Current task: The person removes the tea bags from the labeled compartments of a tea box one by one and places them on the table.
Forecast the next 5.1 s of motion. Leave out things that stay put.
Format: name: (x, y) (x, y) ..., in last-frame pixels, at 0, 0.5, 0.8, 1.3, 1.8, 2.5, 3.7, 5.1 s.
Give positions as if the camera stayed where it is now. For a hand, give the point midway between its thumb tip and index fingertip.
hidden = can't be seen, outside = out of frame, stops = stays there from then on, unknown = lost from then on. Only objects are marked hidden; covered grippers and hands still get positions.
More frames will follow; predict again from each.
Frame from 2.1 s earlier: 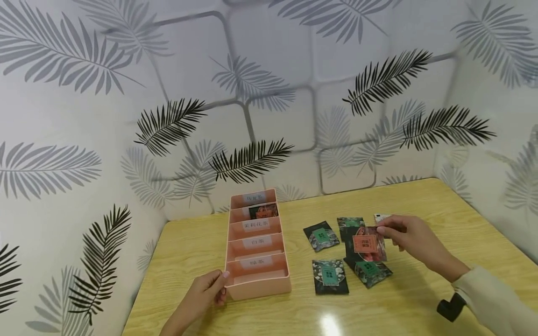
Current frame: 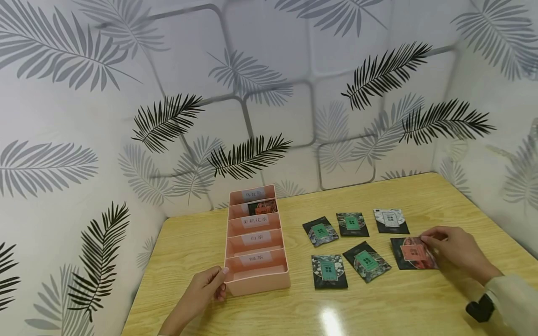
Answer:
right hand: (410, 232) (405, 220) (379, 205) (350, 201) (318, 199) (285, 202) (270, 200) (267, 199)

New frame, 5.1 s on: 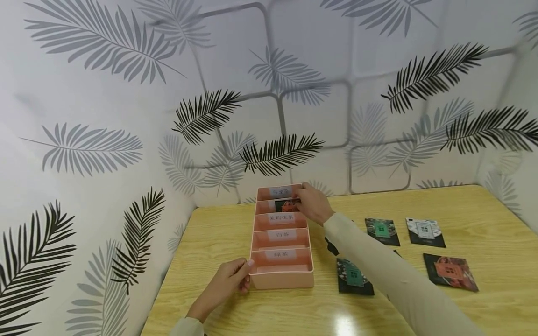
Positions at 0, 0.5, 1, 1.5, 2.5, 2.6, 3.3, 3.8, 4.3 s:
red and black tea bag: (288, 205) (287, 206) (287, 207) (286, 206) (289, 201) (289, 200) (297, 195) (309, 198) (320, 203)
right hand: (294, 199) (294, 198) (297, 201) (294, 204) (297, 192) (297, 191) (308, 186) (319, 188) (331, 194)

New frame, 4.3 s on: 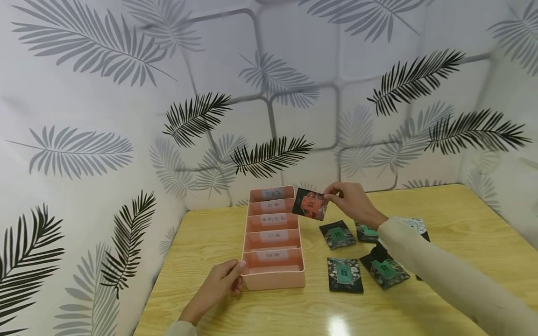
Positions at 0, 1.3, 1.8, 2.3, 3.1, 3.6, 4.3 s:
red and black tea bag: (310, 203) (355, 231) (371, 242) (380, 260) (421, 255) (449, 234) (455, 226)
right hand: (321, 195) (361, 216) (375, 226) (383, 240) (420, 233) (450, 218) (467, 222)

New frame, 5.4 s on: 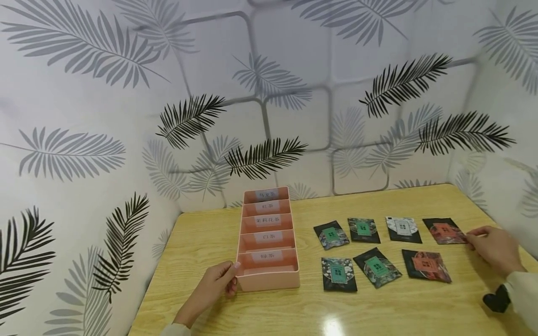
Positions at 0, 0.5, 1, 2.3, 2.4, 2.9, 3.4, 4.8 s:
right hand: (456, 229) (420, 211) (370, 196) (272, 194) (268, 195) (263, 198) (265, 193) (265, 200)

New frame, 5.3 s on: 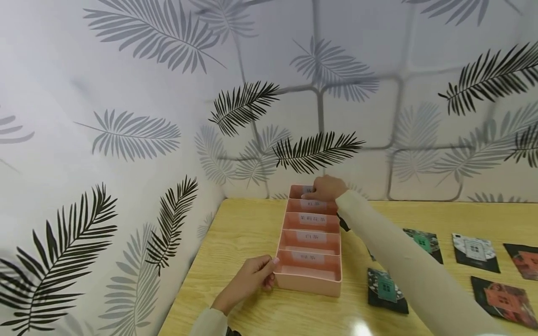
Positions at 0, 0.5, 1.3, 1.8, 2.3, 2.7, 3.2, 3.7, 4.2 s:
green and black tea bag: hidden (306, 193) (321, 193) (319, 190) (323, 178) (346, 180) (378, 190) (403, 202) (433, 217)
right hand: (310, 195) (313, 189) (319, 189) (320, 184) (329, 172) (350, 173) (382, 183) (405, 192) (436, 204)

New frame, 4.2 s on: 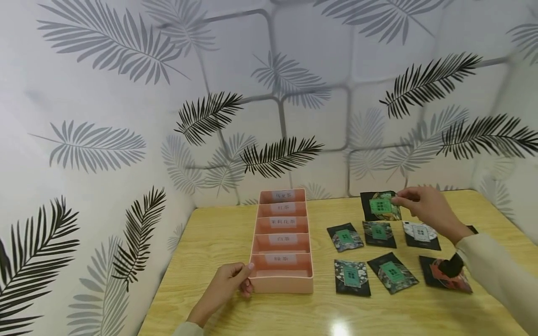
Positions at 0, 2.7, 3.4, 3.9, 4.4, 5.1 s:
green and black tea bag: (381, 206) (494, 278) stops

